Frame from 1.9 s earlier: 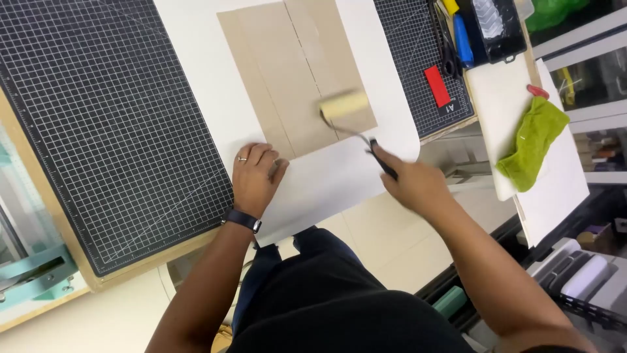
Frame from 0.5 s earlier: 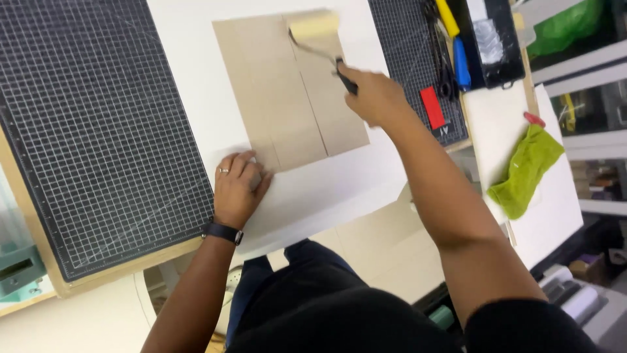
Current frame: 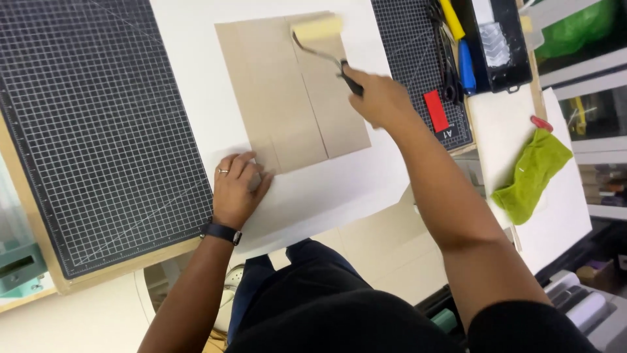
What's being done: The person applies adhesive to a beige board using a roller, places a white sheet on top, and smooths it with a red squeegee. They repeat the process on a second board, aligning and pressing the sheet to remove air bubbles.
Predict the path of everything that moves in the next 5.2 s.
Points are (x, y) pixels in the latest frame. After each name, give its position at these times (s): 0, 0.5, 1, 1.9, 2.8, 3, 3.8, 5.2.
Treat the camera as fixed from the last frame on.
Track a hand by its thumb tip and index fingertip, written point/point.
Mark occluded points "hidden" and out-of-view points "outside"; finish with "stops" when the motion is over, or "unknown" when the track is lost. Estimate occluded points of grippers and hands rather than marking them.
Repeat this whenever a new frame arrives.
paint roller with black handle: (322, 54) (348, 136) (344, 128) (367, 172) (349, 158) (350, 171) (327, 182) (260, 80)
right hand: (352, 101)/(345, 76) (383, 189)/(374, 159) (374, 180)/(366, 151) (402, 220)/(393, 191) (380, 210)/(372, 181) (387, 225)/(380, 195) (364, 231)/(354, 202) (280, 126)/(276, 100)

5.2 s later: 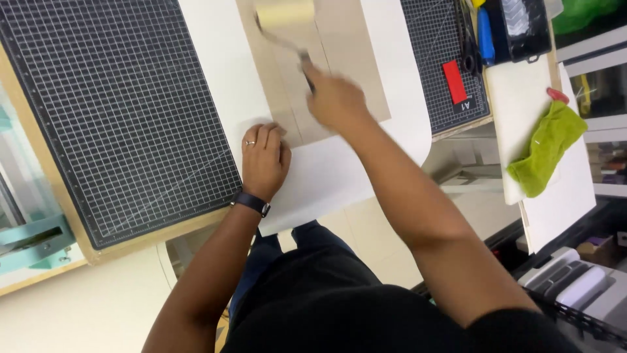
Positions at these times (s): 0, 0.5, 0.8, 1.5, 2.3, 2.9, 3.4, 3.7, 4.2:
paint roller with black handle: (288, 44) (337, 162) (374, 130) (339, 130) (375, 119) (409, 111) (402, 112) (426, 110) (540, 39)
left hand: (283, 144)/(284, 133) (276, 142)/(281, 131) (275, 141)/(278, 125) (268, 140)/(272, 129) (268, 141)/(272, 129) (264, 141)/(271, 128) (271, 137)/(278, 124) (275, 137)/(280, 122) (326, 3)/outside
right hand: (308, 93)/(303, 66) (375, 216)/(363, 183) (446, 139)/(427, 124) (403, 104)/(382, 104) (441, 97)/(420, 97) (477, 89)/(459, 88) (469, 93)/(452, 90) (502, 92)/(485, 86) (555, 75)/(559, 60)

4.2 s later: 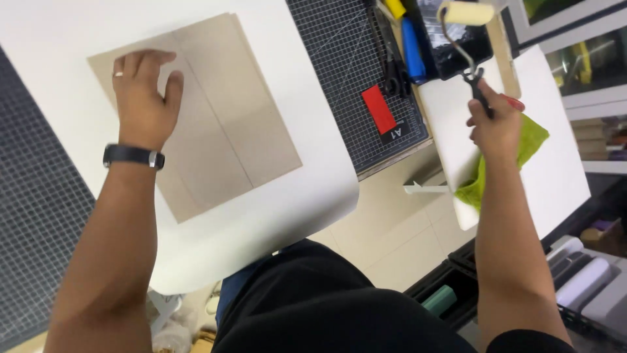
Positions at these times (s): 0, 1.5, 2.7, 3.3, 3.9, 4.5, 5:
paint roller with black handle: (464, 54) (451, 60) stops
narrow beige board strip: (238, 100) (276, 91) (288, 44) (288, 70) stops
left hand: (173, 73)/(174, 58) (270, 147)/(350, 113) (271, 31)/outside (233, 45)/(238, 18) (235, 48)/(243, 26) (237, 48)/(242, 28) (258, 58)/(241, 28)
right hand: (475, 102)/(480, 82) (353, 166)/(339, 161) (285, 111)/(306, 50) (271, 102)/(294, 63) stops

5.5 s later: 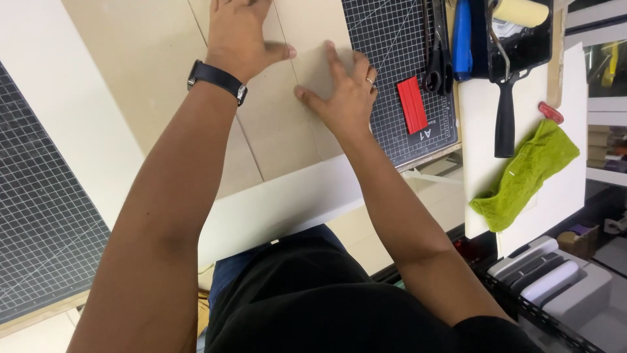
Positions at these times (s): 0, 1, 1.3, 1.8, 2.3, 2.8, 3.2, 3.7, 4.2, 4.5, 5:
large white paper sheet: (88, 137) (88, 137) (88, 137) (88, 137) (88, 137) (88, 137) (88, 137) (88, 137) (85, 138) (93, 165) (36, 293)
large beige board: (269, 113) (269, 113) (269, 113) (269, 113) (269, 113) (269, 113) (269, 113) (269, 113) (231, 91) (238, 102) (196, 202)
narrow beige board strip: (323, 61) (314, 49) (315, 52) (323, 63) (323, 63) (323, 63) (323, 63) (323, 63) (315, 65) (315, 94) (251, 247)
left hand: (295, 53)/(275, 2) (307, 75)/(286, 22) (306, 75)/(288, 23) (305, 75)/(304, 32) (317, 134)/(317, 88) (312, 11)/outside (354, 19)/outside (375, 146)/(355, 88) (258, 248)/(246, 226) (236, 269)/(240, 268) outside
right hand: (295, 90)/(329, 44) (324, 84)/(348, 57) (306, 90)/(348, 59) (325, 153)/(327, 143) (318, 173)/(315, 153) (326, 175)/(320, 156) (333, 173)/(339, 148) (374, 75)/(360, 79) outside outside (281, 146)/(297, 108)

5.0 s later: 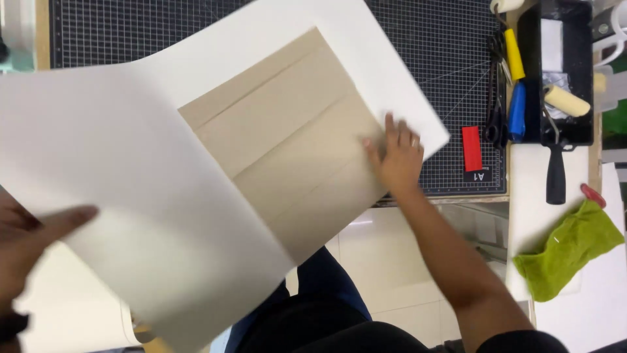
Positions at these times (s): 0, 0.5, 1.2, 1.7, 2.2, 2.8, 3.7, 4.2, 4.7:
large white paper sheet: (171, 167) (157, 72) (313, 193) (325, 185) stops
large beige board: (289, 162) (245, 134) (254, 132) (273, 96) stops
narrow beige board strip: (331, 201) (208, 190) (207, 82) (209, 64) stops
narrow beige board strip: (266, 113) (266, 113) (300, 98) (350, 79) (405, 58) (384, 73) (373, 76) stops
left hand: (95, 206)/(88, 212) (70, 89)/(52, 51) (297, 91)/(357, 97) (336, 106)/(369, 17) (421, 77)/(389, 22) (330, 28)/(340, 10) stops
right hand: (367, 142)/(390, 115) (344, 183)/(354, 153) (334, 208)/(341, 179) (372, 173)/(376, 153) (418, 109)/(423, 59) (368, 93)/(396, 56) (353, 91)/(379, 59) stops

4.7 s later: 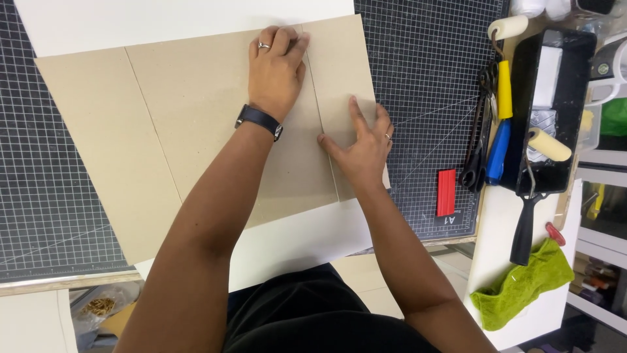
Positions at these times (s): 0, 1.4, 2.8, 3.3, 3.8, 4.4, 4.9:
right hand: (319, 137)/(351, 100) (324, 147)/(352, 105) (333, 131)/(370, 104) (330, 135)/(371, 103) (355, 73)/(370, 51) (343, 95)/(365, 53) (353, 209)/(338, 193)

